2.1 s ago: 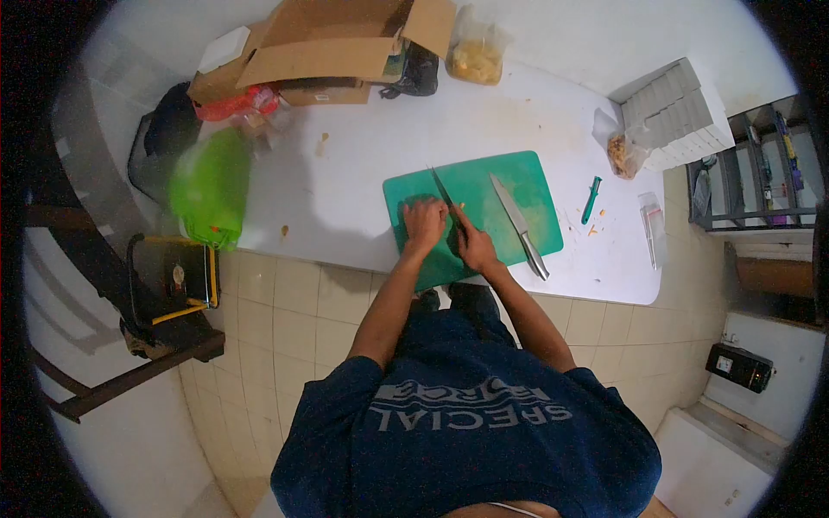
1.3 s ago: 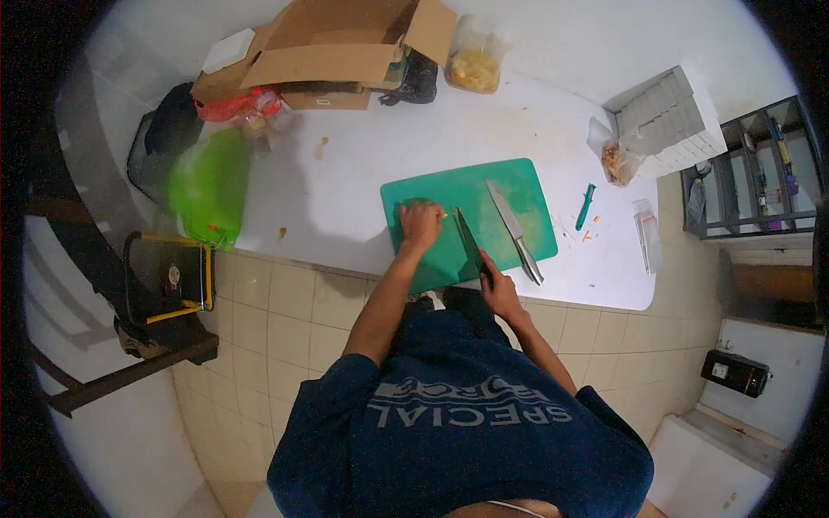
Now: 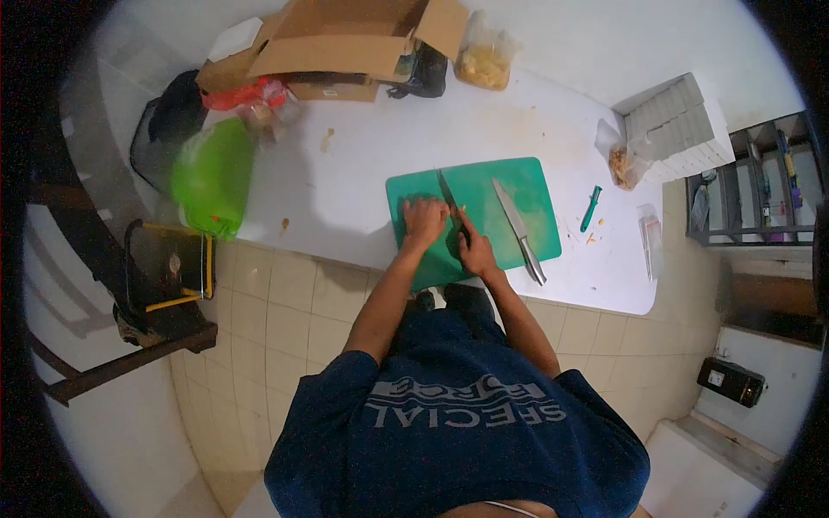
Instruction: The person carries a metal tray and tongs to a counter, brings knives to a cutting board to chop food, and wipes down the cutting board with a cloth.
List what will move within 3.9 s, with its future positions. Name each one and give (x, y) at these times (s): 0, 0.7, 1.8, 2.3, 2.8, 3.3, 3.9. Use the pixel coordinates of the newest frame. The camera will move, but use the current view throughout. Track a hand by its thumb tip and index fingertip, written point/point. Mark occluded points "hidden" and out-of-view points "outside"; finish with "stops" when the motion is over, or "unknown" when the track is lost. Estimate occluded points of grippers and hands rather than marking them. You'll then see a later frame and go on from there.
black-handled knife: (455, 211) (470, 256) (511, 229) (559, 249) (593, 261) (615, 255) (615, 258)
small orange food piece: (464, 207) (464, 207) (464, 207) (474, 210) (486, 213) (493, 215) (502, 219)
left hand: (442, 209)/(444, 211) (442, 213)/(444, 214) (476, 194)/(477, 179) (522, 246)/(544, 222) (518, 218)/(518, 200) (530, 206)/(527, 197) (517, 228)/(515, 220)
right hand: (461, 233)/(464, 205) (477, 276)/(476, 247) (513, 254)/(527, 224) (565, 266)/(573, 229) (596, 282)/(609, 252) (617, 278)/(628, 252) (618, 277)/(629, 252)

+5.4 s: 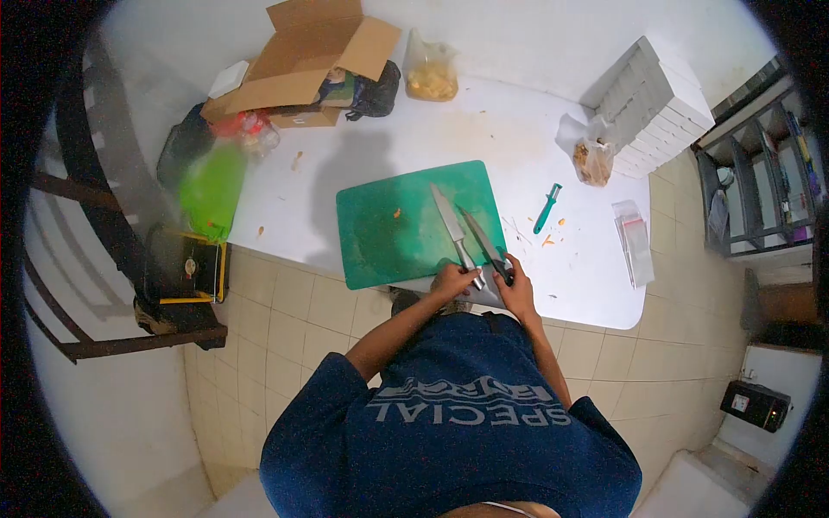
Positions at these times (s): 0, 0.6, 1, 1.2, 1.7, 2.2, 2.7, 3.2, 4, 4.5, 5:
black-handled knife: (491, 251) (458, 261) (446, 245) (443, 235) (493, 186) (455, 225) (515, 181) (439, 234) (477, 206) (489, 218) (527, 227)
all-steel chef's knife: (457, 236) (431, 242) (420, 244) (413, 246) (391, 245) (440, 229) (429, 241) (435, 231) (448, 235) (459, 224) (427, 182)
left hand: (479, 269)/(472, 276) (420, 272)/(421, 281) (400, 280)/(402, 294) (389, 287)/(392, 302) (377, 285)/(383, 300) (416, 262)/(417, 277) (398, 275)/(400, 291) (405, 264)/(405, 278) (424, 264)/(416, 263) (437, 255)/(430, 238) (420, 206)/(413, 203)
right hand: (496, 271)/(507, 252) (474, 273)/(475, 261) (465, 259)/(463, 247) (463, 248)/(461, 236) (505, 203)/(507, 196) (473, 241)/(475, 228) (522, 198)/(522, 191) (460, 250)/(458, 237) (490, 227)/(496, 207) (499, 239)/(508, 222) (527, 249)/(538, 237)

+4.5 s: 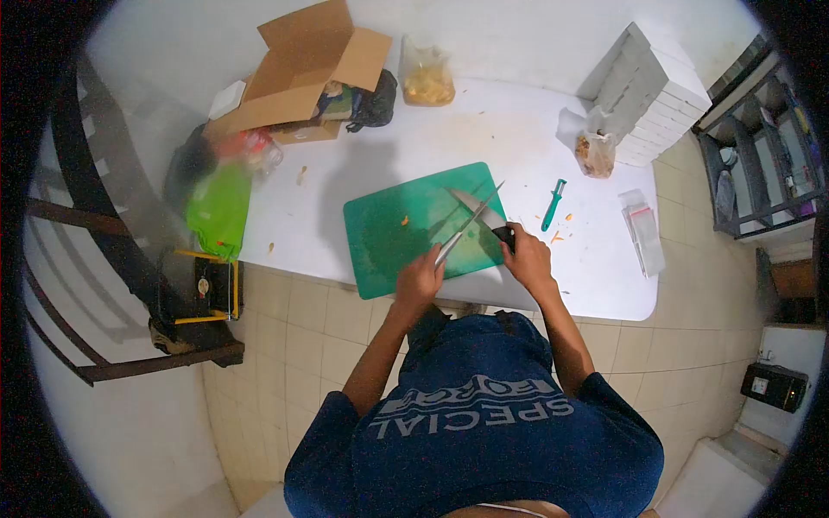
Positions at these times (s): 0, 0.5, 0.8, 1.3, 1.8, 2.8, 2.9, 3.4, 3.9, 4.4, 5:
black-handled knife: (492, 221) (529, 227) (483, 253) (518, 199) (448, 257) (429, 255) (430, 254) (443, 247) (494, 220) (569, 181) (609, 165)
all-steel chef's knife: (465, 228) (430, 188) (426, 213) (383, 249) (384, 253) (402, 258) (402, 259) (413, 247) (460, 217) (527, 166) (517, 173)
small orange food piece: (404, 221) (404, 221) (404, 221) (404, 221) (404, 221) (403, 230) (404, 230) (419, 214) (488, 174) (586, 134) hidden
left hand: (444, 262)/(436, 245) (423, 215)/(417, 212) (421, 249)/(417, 252) (384, 287)/(386, 292) (389, 287)/(387, 289) (411, 297)/(407, 297) (409, 296)/(404, 296) (417, 281)/(412, 280) (457, 237)/(451, 227) (549, 180)/(542, 175) (592, 193)/(583, 193)
right hand: (504, 241)/(512, 224) (532, 250)/(542, 237) (499, 270)/(502, 253) (519, 217)/(521, 216) (460, 269)/(457, 258) (439, 268)/(432, 250) (438, 267)/(431, 250) (452, 253)/(445, 236) (509, 223)/(505, 208) (608, 181)/(604, 166) (663, 164)/(668, 173)

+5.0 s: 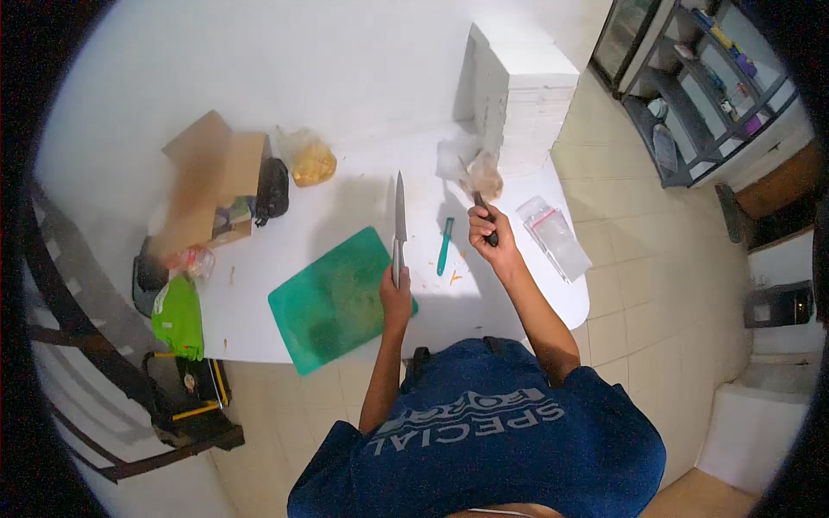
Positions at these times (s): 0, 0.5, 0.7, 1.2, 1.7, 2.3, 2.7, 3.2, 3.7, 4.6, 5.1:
black-handled knife: (475, 196) (470, 212) (480, 178) (448, 267) (511, 257) (534, 263) stops
all-steel chef's knife: (400, 229) (382, 257) (385, 241) (378, 257) (473, 246) (507, 266) stops
green vegetable peeler: (444, 246) (444, 246) (444, 246) (444, 246) (444, 246) (444, 246) (452, 226) (476, 256) (515, 217) stops
left hand: (403, 265)/(401, 264) (387, 287)/(390, 292) (372, 283)/(376, 287) (344, 294)/(349, 302) (427, 278)/(425, 280) (510, 281)/(496, 282) (464, 225)/(454, 218) (463, 255)/(460, 246) (358, 301)/(351, 290) (275, 357)/(272, 362) (271, 351)/(273, 351)
right hand: (485, 196)/(487, 208) (479, 221)/(473, 205) (464, 211)/(469, 186) (421, 303)/(430, 286) (473, 288)/(484, 270) (532, 268)/(537, 251) (497, 269)/(494, 254) (464, 247)/(460, 250) (479, 228)/(485, 226) (383, 291)/(387, 270) (384, 305)/(380, 296)

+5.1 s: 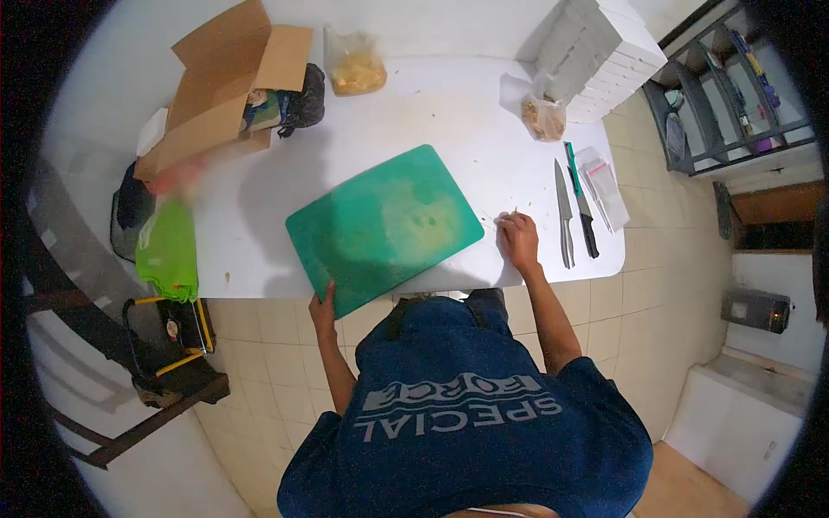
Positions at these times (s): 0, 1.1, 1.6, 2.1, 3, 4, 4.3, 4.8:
green cutting board: (385, 228) (338, 243) (355, 246) (375, 229) (432, 229) stops
left hand: (333, 280)/(326, 280) (271, 312)/(272, 324) (274, 313)/(263, 306) (308, 267)/(297, 264) (738, 291)/(735, 290) (765, 251)/(764, 254) (761, 201)/(760, 208) (737, 115)/(738, 121)
right hand: (504, 229)/(502, 219) (464, 245)/(462, 238) (427, 261)/(435, 239) (446, 243)/(451, 219) (736, 303)/(731, 310) (768, 263)/(766, 262) (760, 217)/(757, 216) (733, 121)/(731, 123)

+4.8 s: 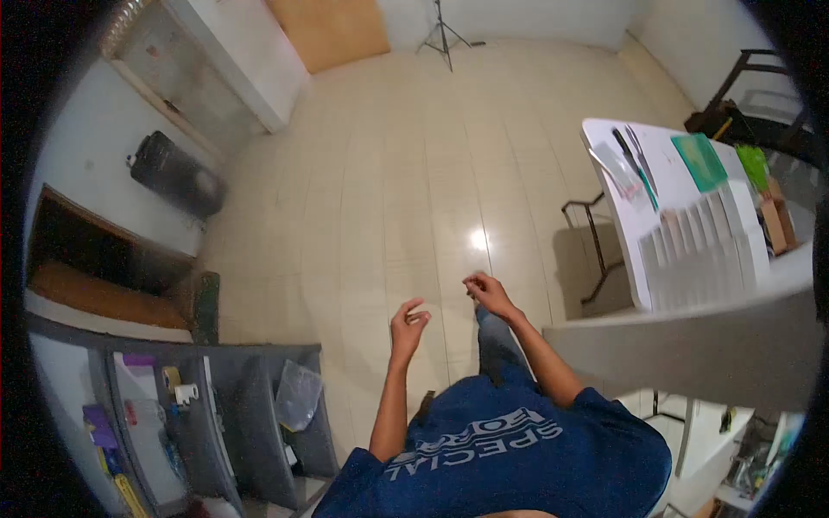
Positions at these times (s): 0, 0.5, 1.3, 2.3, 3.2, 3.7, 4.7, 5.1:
yellow and gray cloth: hidden (757, 368) (757, 368) (757, 368) hidden outside (530, 400) (568, 108)
left hand: (427, 311)/(420, 297) (471, 469)/(468, 458) (687, 496)/(688, 490) (759, 446)/(758, 442) outside outside (530, 432)/(533, 398) (555, 114)/(570, 124)
right hand: (466, 281)/(463, 280) (503, 476)/(499, 464) (700, 478)/(698, 472) (775, 406)/(779, 401) unknown

